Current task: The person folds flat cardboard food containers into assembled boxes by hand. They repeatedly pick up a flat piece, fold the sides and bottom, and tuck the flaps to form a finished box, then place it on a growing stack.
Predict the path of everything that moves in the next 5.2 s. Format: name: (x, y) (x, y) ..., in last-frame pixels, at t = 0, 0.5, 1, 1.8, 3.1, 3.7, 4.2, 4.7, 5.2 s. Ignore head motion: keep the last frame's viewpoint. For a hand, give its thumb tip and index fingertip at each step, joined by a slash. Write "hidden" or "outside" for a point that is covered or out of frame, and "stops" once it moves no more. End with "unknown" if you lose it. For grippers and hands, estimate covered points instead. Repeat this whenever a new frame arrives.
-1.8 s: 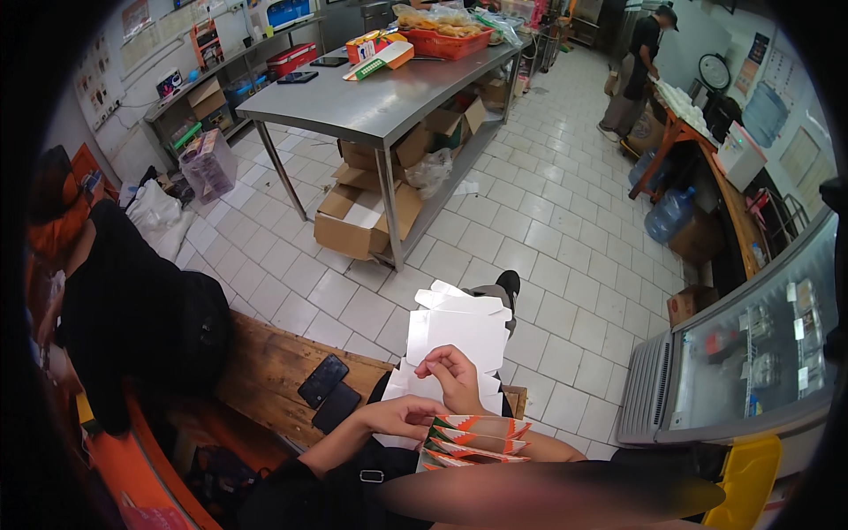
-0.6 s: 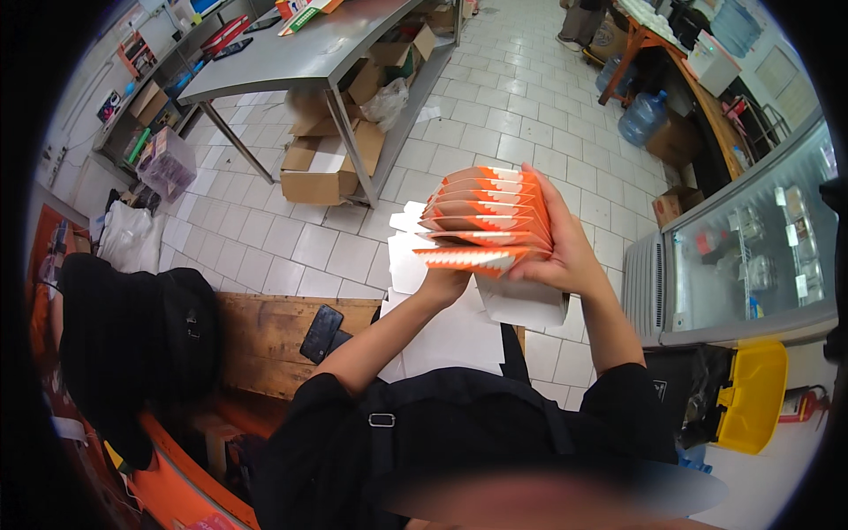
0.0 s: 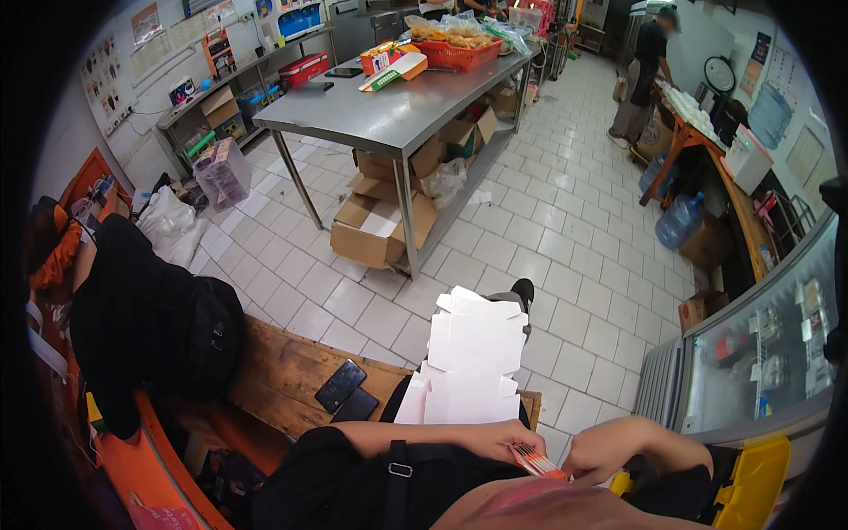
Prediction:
stack of folded orange food boxes: (537, 461) (549, 459) (558, 462) stops
printed cardboard food box with white inside: (474, 364) (474, 364) (467, 373) (476, 352) (462, 345) (464, 340) (468, 331) (461, 346) (463, 344)
stack of flat white box blanks: (469, 367) (469, 367) (463, 374) (460, 351) stops
left hand: (530, 472)/(541, 461) (517, 461)/(543, 439) (451, 377)/(425, 341) (479, 446)/(499, 404) (455, 421)/(469, 405) (455, 432)/(463, 403) (462, 390)/(463, 388) (457, 427)/(458, 417) (470, 417)/(459, 413)
right hand: (574, 481)/(578, 474) (523, 319)/(517, 303) (501, 348)/(504, 333) (506, 330)/(508, 326) (499, 337)/(497, 330) (501, 332)/(501, 322) (505, 325)/(505, 315) (495, 339)/(494, 329) (513, 329)/(520, 318)

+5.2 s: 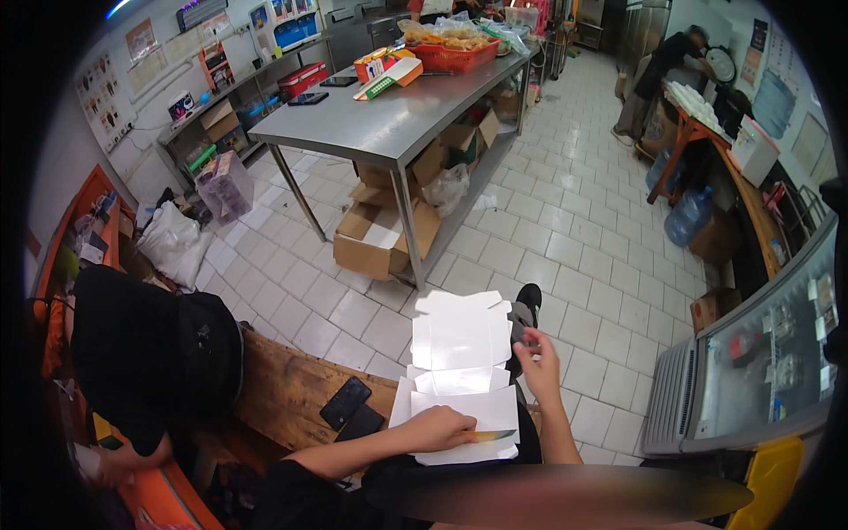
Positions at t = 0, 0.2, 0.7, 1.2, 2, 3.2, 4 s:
left hand: (475, 438)/(464, 434) (480, 435)/(476, 431) (474, 433)/(477, 432) (470, 423)/(471, 423) (366, 525)/(306, 495) outside outside
right hand: (520, 345)/(526, 333) (571, 329)/(573, 322) (554, 346)/(556, 336) (511, 414)/(499, 361) (498, 394)/(495, 363) stops

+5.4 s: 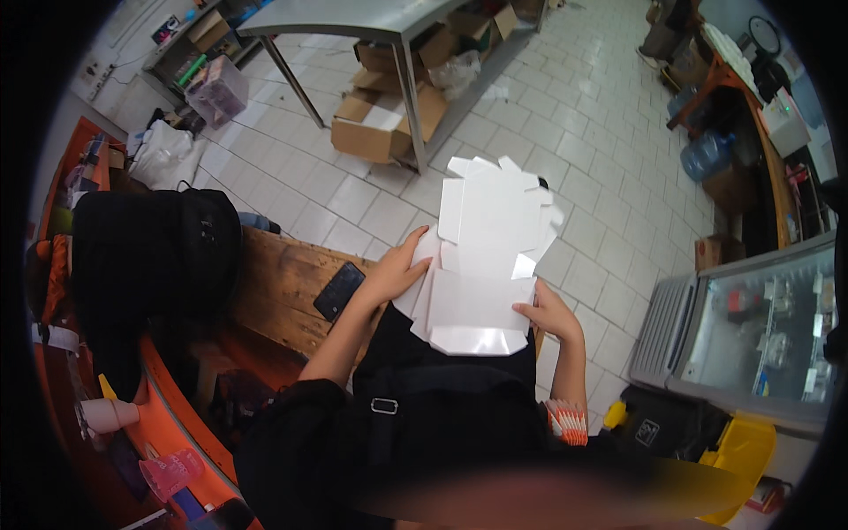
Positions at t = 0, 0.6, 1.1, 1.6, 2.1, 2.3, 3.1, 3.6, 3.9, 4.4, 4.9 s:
printed cardboard food box with white inside: (485, 262) (467, 265) (471, 258) (472, 251) (472, 251) (482, 199) (472, 199) (460, 187) (466, 193) (500, 193) (556, 187)
left hand: (427, 261)/(424, 233) (437, 311)/(420, 272) (464, 359)/(477, 329) (478, 320)/(478, 314) (460, 284)/(463, 277) (433, 277)/(431, 270) (480, 291)/(480, 279) (485, 264)/(481, 263) (484, 270)/(487, 241) (496, 276)/(494, 255) (400, 214)/(374, 194)
right hand: (515, 306)/(519, 284) (505, 313)/(515, 285) (519, 295)/(527, 268) (601, 278)/(593, 286) (478, 323)/(475, 320) (486, 311)/(476, 298) (509, 258)/(501, 262) (493, 268)/(489, 263) (489, 274)/(484, 271) (513, 256)/(512, 244) (569, 248)/(579, 232)

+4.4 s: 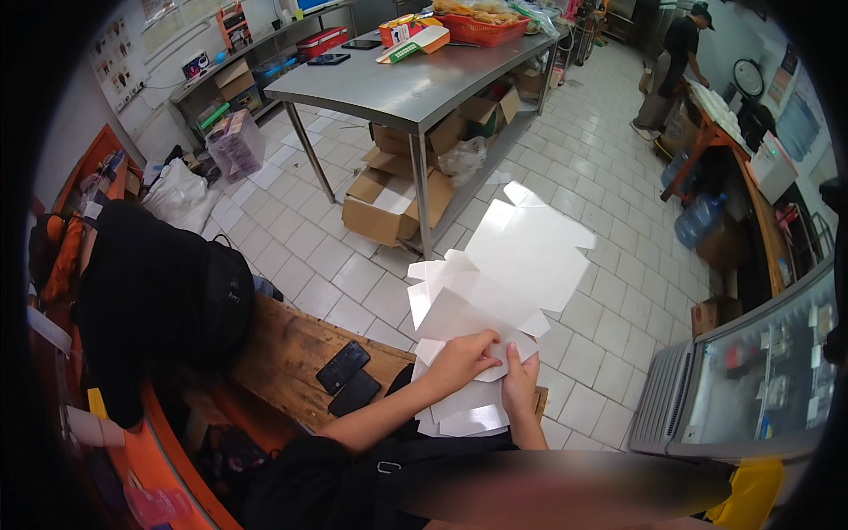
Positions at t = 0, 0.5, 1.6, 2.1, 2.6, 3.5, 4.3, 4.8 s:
printed cardboard food box with white inside: (504, 285) (555, 279) (454, 310) (446, 299) (590, 297) (576, 307) (546, 297) (535, 314)
left hand: (498, 362)/(496, 343) (413, 304)/(389, 283) (495, 343)/(498, 318) (487, 337)/(508, 295) (453, 438)/(496, 374) outside (537, 294)/(531, 265) (531, 292)/(537, 285)
right hand: (514, 343)/(514, 332) (566, 334)/(576, 319) (534, 316)/(531, 305) (503, 332)/(508, 305) (606, 324)/(616, 303) (605, 334)/(603, 320) (564, 328)/(561, 317) (594, 323)/(580, 290)

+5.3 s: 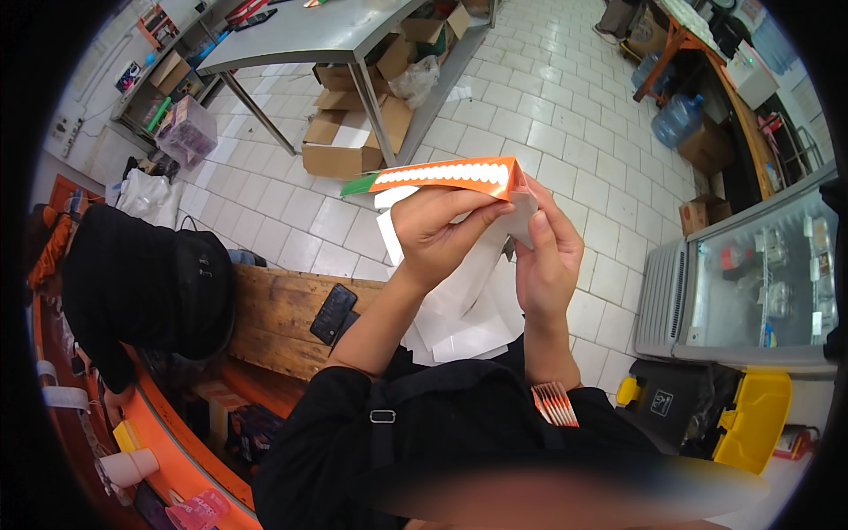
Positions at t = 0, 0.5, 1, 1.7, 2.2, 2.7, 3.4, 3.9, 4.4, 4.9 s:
printed cardboard food box with white inside: (470, 205) (490, 151) (472, 205) (452, 200) (437, 194) (437, 201) (460, 206) (504, 224) (466, 255) (468, 253)
left hand: (502, 207)/(494, 191) (524, 213)/(515, 185) (450, 276)/(470, 273) (481, 265)/(480, 257) (482, 258)/(468, 254) (484, 250)/(478, 239) (482, 262)/(471, 262) (499, 305)/(515, 288) (497, 266)/(495, 255) (510, 238)/(504, 217)
right hand: (534, 214)/(515, 187) (497, 234)/(505, 190) (539, 211)/(509, 230) (497, 245)/(489, 243) (494, 251)/(491, 238) (488, 257)/(491, 230) (524, 223)/(548, 200) (560, 209)/(542, 209) (543, 224)/(527, 221) (526, 226)/(509, 229)

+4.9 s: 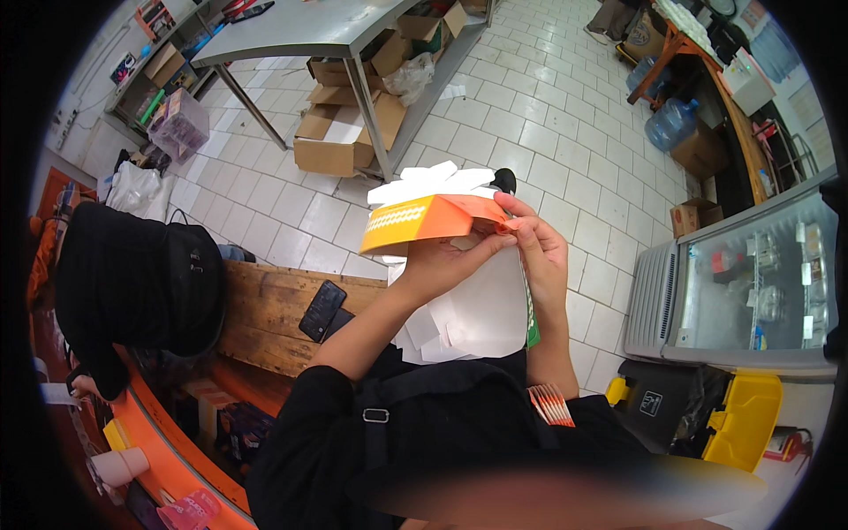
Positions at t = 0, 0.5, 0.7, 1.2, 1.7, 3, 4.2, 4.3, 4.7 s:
printed cardboard food box with white inside: (461, 252) (462, 253) (481, 238) (479, 238) (460, 231) (477, 246) (515, 399) stops
left hand: (504, 238)/(498, 216) (504, 263)/(498, 210) (477, 238)/(469, 185) (510, 246)/(496, 209) (505, 239)/(488, 197) (457, 229)/(450, 215) (468, 329)/(468, 307) (472, 338)/(480, 311) (475, 340)/(476, 331)
right hand: (520, 226)/(503, 228) (505, 244)/(500, 226) (515, 243)/(508, 231) (536, 234)/(521, 219) (498, 242)/(491, 225) (465, 265)/(469, 252) (511, 245)/(480, 264) (498, 249)/(472, 265) (493, 258)/(475, 269)

